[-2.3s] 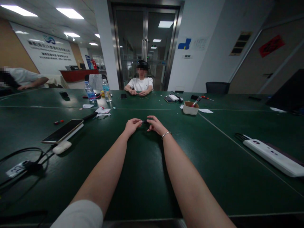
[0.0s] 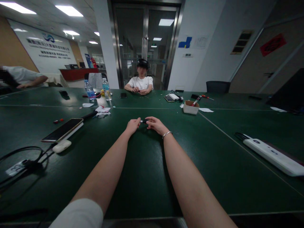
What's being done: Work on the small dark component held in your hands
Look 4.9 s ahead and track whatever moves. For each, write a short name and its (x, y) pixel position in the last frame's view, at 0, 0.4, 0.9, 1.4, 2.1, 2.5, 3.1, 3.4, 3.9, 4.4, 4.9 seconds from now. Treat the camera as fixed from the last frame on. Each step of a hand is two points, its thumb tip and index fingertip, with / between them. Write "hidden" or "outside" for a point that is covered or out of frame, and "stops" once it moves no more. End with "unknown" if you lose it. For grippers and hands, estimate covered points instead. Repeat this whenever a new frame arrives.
left hand: (140, 118)/(139, 125) (141, 118)/(140, 125) (143, 120)/(142, 120) stops

